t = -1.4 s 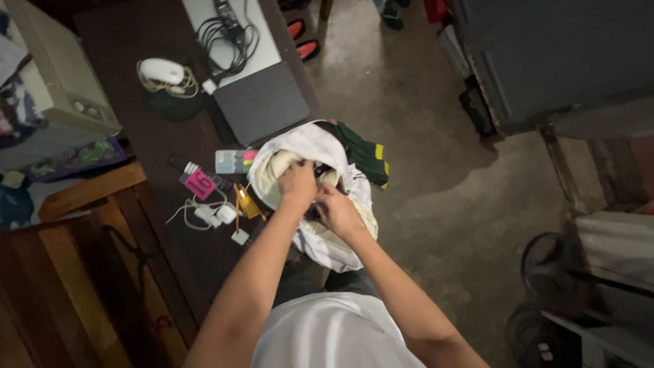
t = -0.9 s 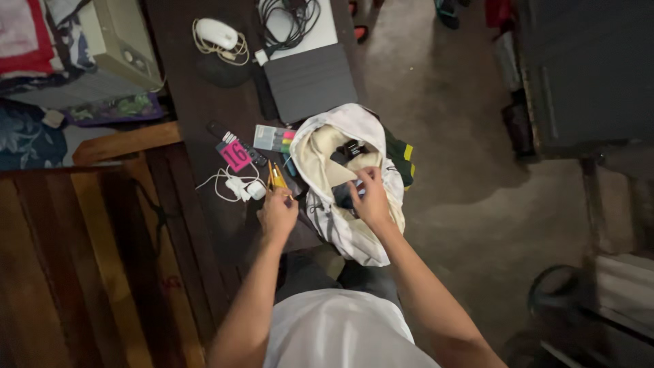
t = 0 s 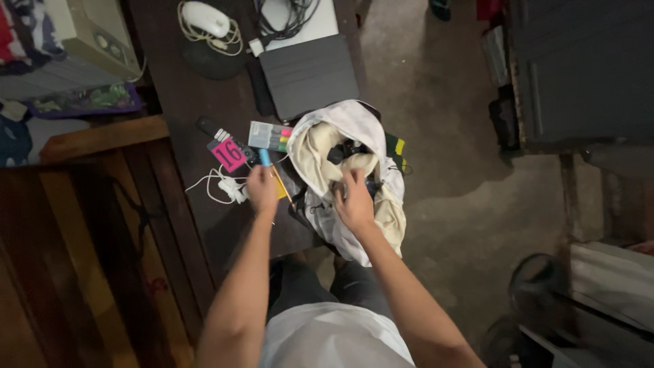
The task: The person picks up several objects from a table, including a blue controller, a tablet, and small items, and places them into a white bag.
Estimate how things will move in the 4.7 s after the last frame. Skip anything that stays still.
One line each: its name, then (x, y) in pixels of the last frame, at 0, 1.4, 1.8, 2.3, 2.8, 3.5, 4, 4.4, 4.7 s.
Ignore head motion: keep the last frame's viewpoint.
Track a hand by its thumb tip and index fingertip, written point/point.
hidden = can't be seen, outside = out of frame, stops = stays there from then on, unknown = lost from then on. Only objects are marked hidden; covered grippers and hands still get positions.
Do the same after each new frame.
white charger plug: hidden (263, 218) (256, 220) (231, 215) (226, 246) (222, 241) (278, 220) (324, 203) (360, 189)
white charging cable: (217, 185) (217, 185) (217, 185) (217, 185) (217, 185) (233, 180) (330, 174) (361, 197) (387, 181)
long orange pencil: (283, 186) (283, 186) (275, 184) (254, 189) (213, 197) stops
pink number 16 tag: (229, 153) (229, 153) (229, 153) (229, 153) (229, 153) (239, 141) (246, 134) stops
left hand: (268, 164)/(270, 171) (262, 221)/(244, 210) (265, 222)/(247, 216) (229, 206)/(222, 203) (220, 236)/(225, 234) (219, 236)/(220, 229) (297, 190)/(291, 200) (374, 181)/(373, 205) (382, 197)/(386, 188)
right hand: (338, 191)/(342, 172) (316, 207)/(313, 199) (287, 219)/(284, 213) (257, 197)/(257, 183) (245, 194)/(247, 179) (267, 182)/(268, 176) (376, 185)/(378, 180) (386, 191)/(380, 186) (415, 170)/(408, 176)

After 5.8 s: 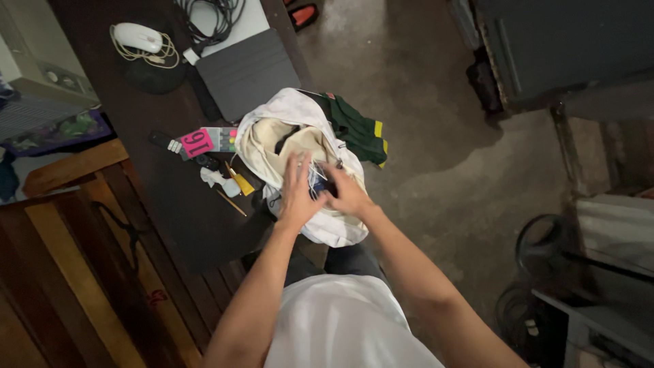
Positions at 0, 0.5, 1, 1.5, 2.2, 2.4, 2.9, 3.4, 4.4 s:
white backpack: (300, 166) (307, 173) (311, 176) (298, 172) (298, 167) (298, 167) (298, 167) (298, 167) (315, 179)
short orange pencil: (232, 202) (232, 202) (232, 202) (232, 202) (232, 202) (232, 202) (226, 201) (211, 218) (269, 182)
long orange pencil: (106, 208) (106, 208) (106, 208) (106, 208) (106, 208) (106, 208) (106, 208) (170, 210) (237, 201)
left hand: (324, 198)/(312, 154) (330, 227)/(328, 207) (333, 225)/(312, 209) (227, 217)/(222, 206) (199, 226)/(188, 204) (204, 234)/(198, 219) (224, 210)/(214, 210) (210, 227)/(202, 228) (284, 193)/(264, 174)
right hand: (326, 195)/(324, 166) (354, 201)/(359, 204) (371, 203)/(378, 200) (295, 195)/(297, 192) (240, 211)/(238, 198) (252, 191)/(251, 162) (233, 188)/(241, 183) (220, 198)/(233, 187) (303, 186)/(307, 179)

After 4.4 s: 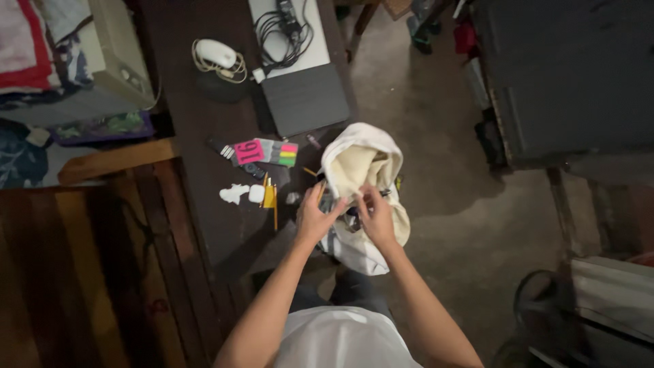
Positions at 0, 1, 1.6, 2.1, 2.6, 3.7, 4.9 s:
white backpack: (363, 194) (358, 193) (350, 197) (341, 182) (346, 183) (356, 179) (356, 179)
short orange pencil: (321, 191) hidden (323, 204) (296, 148) (364, 213) (398, 225) outside
left hand: (344, 200)/(326, 181) (365, 254)/(359, 230) (349, 213)/(342, 200) (309, 165)/(303, 157) (376, 217)/(385, 222) (385, 232)/(390, 232) outside
right hand: (358, 197)/(361, 191) (401, 217)/(391, 223) (367, 228)/(383, 194) (390, 218)/(393, 217) (397, 217)/(397, 221) (427, 248)/(416, 252) outside

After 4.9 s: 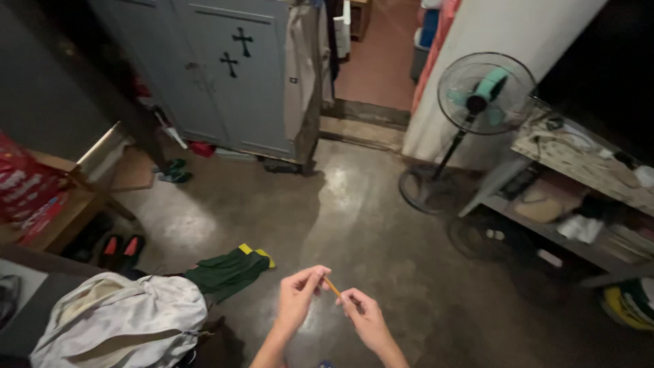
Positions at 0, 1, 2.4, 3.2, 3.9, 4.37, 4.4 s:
short orange pencil: (333, 288) (258, 190) (407, 106) (379, 29) outside stops
left hand: (320, 272)/(329, 271) (257, 196)/(265, 195) (405, 118)/(411, 106) (382, 30)/(382, 20) outside outside outside
right hand: (346, 297)/(340, 304) (268, 208)/(264, 212) (414, 110)/(411, 112) (384, 42)/(380, 46) outside outside outside

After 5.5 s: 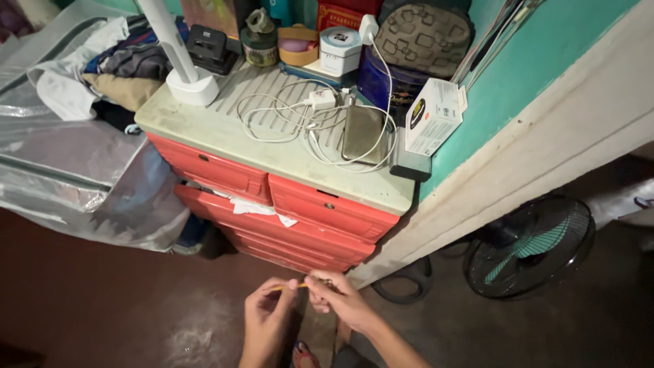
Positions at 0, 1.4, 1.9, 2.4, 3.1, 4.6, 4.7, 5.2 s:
short orange pencil: (289, 287) (234, 219) (143, 206) (220, 175) (257, 167) outside outside outside
left hand: (291, 284)/(295, 293) (247, 219)/(255, 225) (165, 216)/(178, 211) (232, 186)/(239, 193) (268, 172)/(272, 176) outside outside outside
right hand: (308, 281)/(315, 296) (256, 217)/(258, 230) (160, 201)/(169, 214) (236, 186)/(243, 198) (274, 179)/(280, 179) outside outside outside

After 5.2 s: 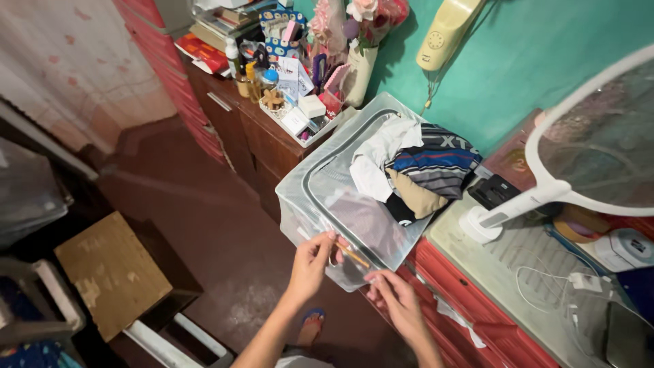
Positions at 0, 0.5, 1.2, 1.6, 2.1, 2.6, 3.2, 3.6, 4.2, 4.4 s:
short orange pencil: (354, 257) (355, 323) (223, 249) (228, 232) (367, 249) outside outside outside outside outside
left hand: (331, 235)/(347, 246) (335, 307)/(351, 319) (200, 255)/(212, 248) (202, 246)/(210, 237) (307, 242)/(315, 228) outside outside outside outside outside
right hand: (379, 280)/(367, 281) (375, 333)/(365, 321) (251, 258)/(247, 251) (253, 248)/(249, 242) (379, 284)/(378, 271) outside outside outside outside outside

